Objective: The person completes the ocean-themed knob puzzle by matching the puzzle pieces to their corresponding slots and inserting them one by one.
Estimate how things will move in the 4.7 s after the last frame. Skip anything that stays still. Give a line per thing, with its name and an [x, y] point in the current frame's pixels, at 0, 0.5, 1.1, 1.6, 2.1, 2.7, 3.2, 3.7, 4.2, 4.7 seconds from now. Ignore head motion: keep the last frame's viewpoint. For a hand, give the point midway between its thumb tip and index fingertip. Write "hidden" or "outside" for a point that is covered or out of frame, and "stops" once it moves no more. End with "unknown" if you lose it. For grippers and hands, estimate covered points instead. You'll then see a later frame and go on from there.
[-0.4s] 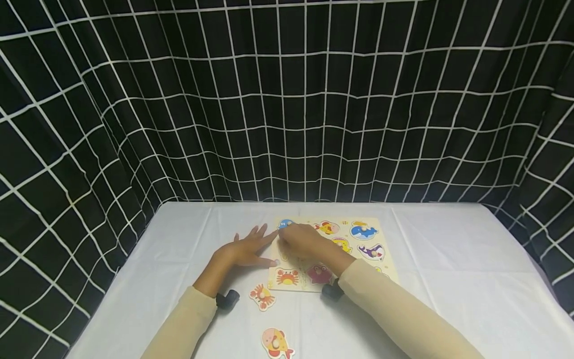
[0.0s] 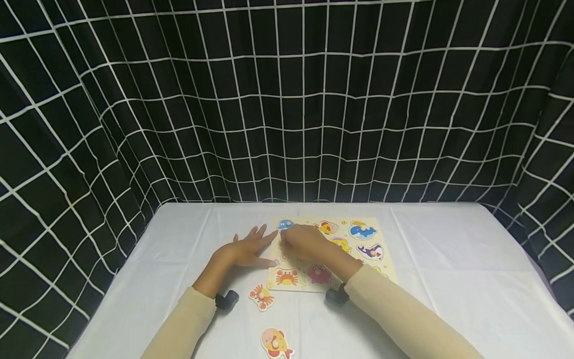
pink and orange fish puzzle piece: [276, 343] [276, 343] [276, 343] [275, 345] [279, 330] [287, 316] [289, 320] [287, 311] [301, 273] [315, 245]
right hand: [296, 239] [297, 260] [287, 317] [289, 328] [294, 315] [302, 302] [300, 305] [303, 295] [315, 266] [329, 239]

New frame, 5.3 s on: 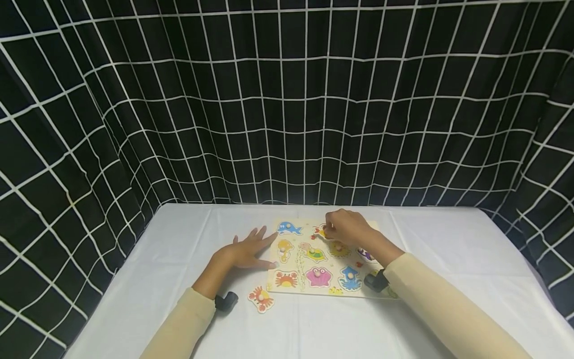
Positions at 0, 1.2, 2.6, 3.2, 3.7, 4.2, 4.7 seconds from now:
orange crab puzzle piece: [261, 299] [261, 299] [261, 299] [261, 300] [268, 310] [270, 315] [279, 294]
right hand: [335, 226] [333, 223] [276, 292] [276, 293] [281, 299] [287, 300] [297, 284]

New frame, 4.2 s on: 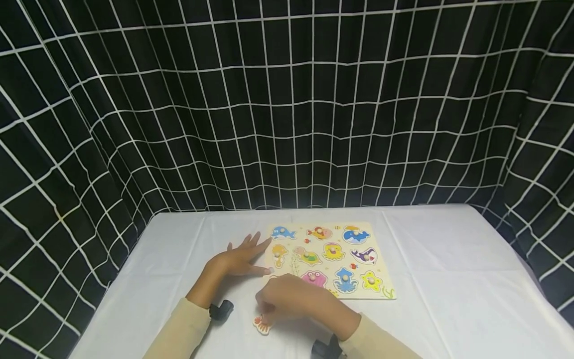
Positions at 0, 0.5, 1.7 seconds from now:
orange crab puzzle piece: [265, 320] [273, 299] hidden
right hand: [281, 304] [291, 287] unknown

